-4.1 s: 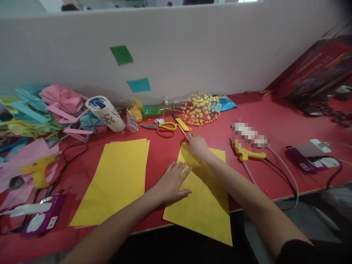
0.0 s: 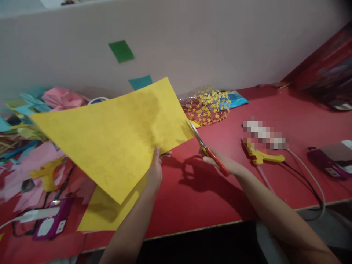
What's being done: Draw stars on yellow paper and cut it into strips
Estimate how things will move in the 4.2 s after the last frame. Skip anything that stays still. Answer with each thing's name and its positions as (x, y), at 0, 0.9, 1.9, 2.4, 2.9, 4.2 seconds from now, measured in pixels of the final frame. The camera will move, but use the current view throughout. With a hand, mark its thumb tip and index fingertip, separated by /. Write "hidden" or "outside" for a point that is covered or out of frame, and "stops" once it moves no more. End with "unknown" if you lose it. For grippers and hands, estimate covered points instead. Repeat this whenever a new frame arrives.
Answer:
yellow paper sheet with drawn stars: (121, 136) (114, 144) (120, 150) (125, 150) (128, 150) (136, 154)
left hand: (157, 146)/(166, 152) (158, 151)/(167, 154) (163, 153)/(173, 157) (167, 153)/(177, 162) (169, 154)/(178, 159) (172, 160)/(181, 170)

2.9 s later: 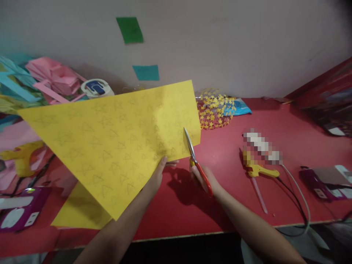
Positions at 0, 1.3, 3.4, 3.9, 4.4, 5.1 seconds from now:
yellow paper sheet with drawn stars: (122, 143) (130, 149) hidden (138, 152) (142, 156) (146, 158)
scissors with red and yellow handles: hidden (194, 159) (202, 155) (203, 154) (205, 153) (205, 148)
left hand: (167, 154)/(175, 160) (169, 160)/(176, 171) unknown

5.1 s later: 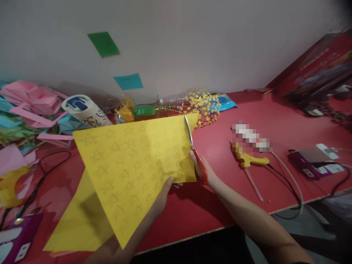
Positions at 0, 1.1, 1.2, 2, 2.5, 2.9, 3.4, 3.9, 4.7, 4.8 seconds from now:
yellow paper sheet with drawn stars: (137, 167) (144, 149) (144, 149) (88, 150) (93, 151) (91, 148) (93, 148) (98, 151) (104, 151) (104, 151)
scissors with red and yellow handles: (194, 148) (191, 144) (191, 144) (181, 165) stops
left hand: (175, 177)/(180, 186) (161, 168)/(166, 177) (161, 165)/(165, 178) (138, 156)/(147, 157) (143, 155)/(156, 157) (142, 155)/(154, 160) (143, 156)/(154, 161) (145, 157)/(157, 162) (150, 159)/(161, 163) (150, 159)/(161, 164)

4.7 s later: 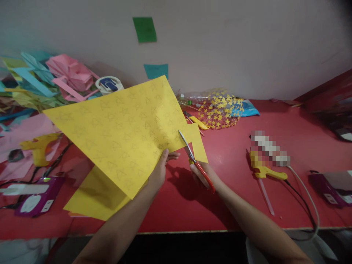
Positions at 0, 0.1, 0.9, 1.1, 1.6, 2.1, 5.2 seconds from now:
yellow paper sheet with drawn stars: (128, 132) (128, 132) (134, 134) (137, 135) (138, 135) (141, 138) hidden
scissors with red and yellow handles: (195, 161) (195, 161) (197, 159) (198, 158) (199, 157) (200, 157) (216, 140)
left hand: (168, 148)/(176, 155) (168, 148)/(176, 155) (172, 151)/(181, 160) (175, 152)/(183, 162) (175, 153)/(183, 163) (179, 155)/(185, 166) unknown
right hand: (185, 164)/(195, 174) (186, 163)/(195, 174) (189, 162)/(195, 172) (191, 160)/(197, 171) (192, 160)/(198, 170) (193, 157)/(196, 170) (210, 139)/(207, 153)

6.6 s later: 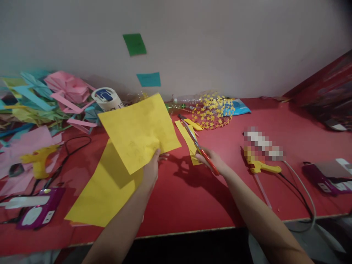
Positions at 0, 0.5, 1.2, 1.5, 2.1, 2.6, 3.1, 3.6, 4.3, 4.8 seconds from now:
yellow paper sheet with drawn stars: (141, 132) (123, 131) (119, 131) (117, 131) (120, 131) (122, 132) (128, 133) (134, 135) (140, 137) (143, 139)
scissors with red and yellow handles: (198, 145) (195, 160) (184, 158) (185, 160) (187, 159) (187, 159) (188, 158) (191, 156) (193, 154) (194, 152)
left hand: (160, 146)/(164, 153) (152, 145)/(161, 150) (154, 146)/(164, 151) (156, 147)/(166, 152) (161, 150)/(171, 155) (164, 151)/(172, 156) (167, 153)/(176, 160) (171, 156)/(180, 163) (178, 158)/(186, 167) (180, 159)/(187, 166)
right hand: (192, 155)/(201, 158) (189, 172)/(202, 168) (175, 165)/(187, 168) (177, 165)/(187, 171) (179, 169)/(189, 171) (178, 166)/(189, 171) (179, 164)/(189, 171) (183, 161)/(189, 169) (185, 158)/(189, 168) (187, 158)/(190, 166)

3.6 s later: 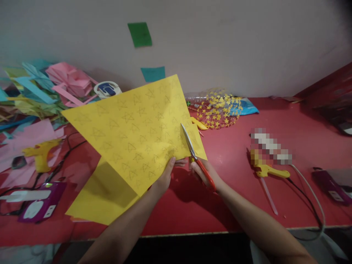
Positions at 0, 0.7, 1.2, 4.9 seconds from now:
yellow paper sheet with drawn stars: (136, 132) (143, 134) (146, 136) (167, 139)
scissors with red and yellow handles: (195, 157) (198, 155) (199, 153) (209, 141)
left hand: (175, 155)/(184, 162) (182, 158)/(190, 167) (184, 160)/(191, 166) (188, 163)/(192, 175)
right hand: (187, 162)/(193, 170) (190, 159)/(193, 169) (192, 158)/(194, 167) (193, 150)/(201, 153)

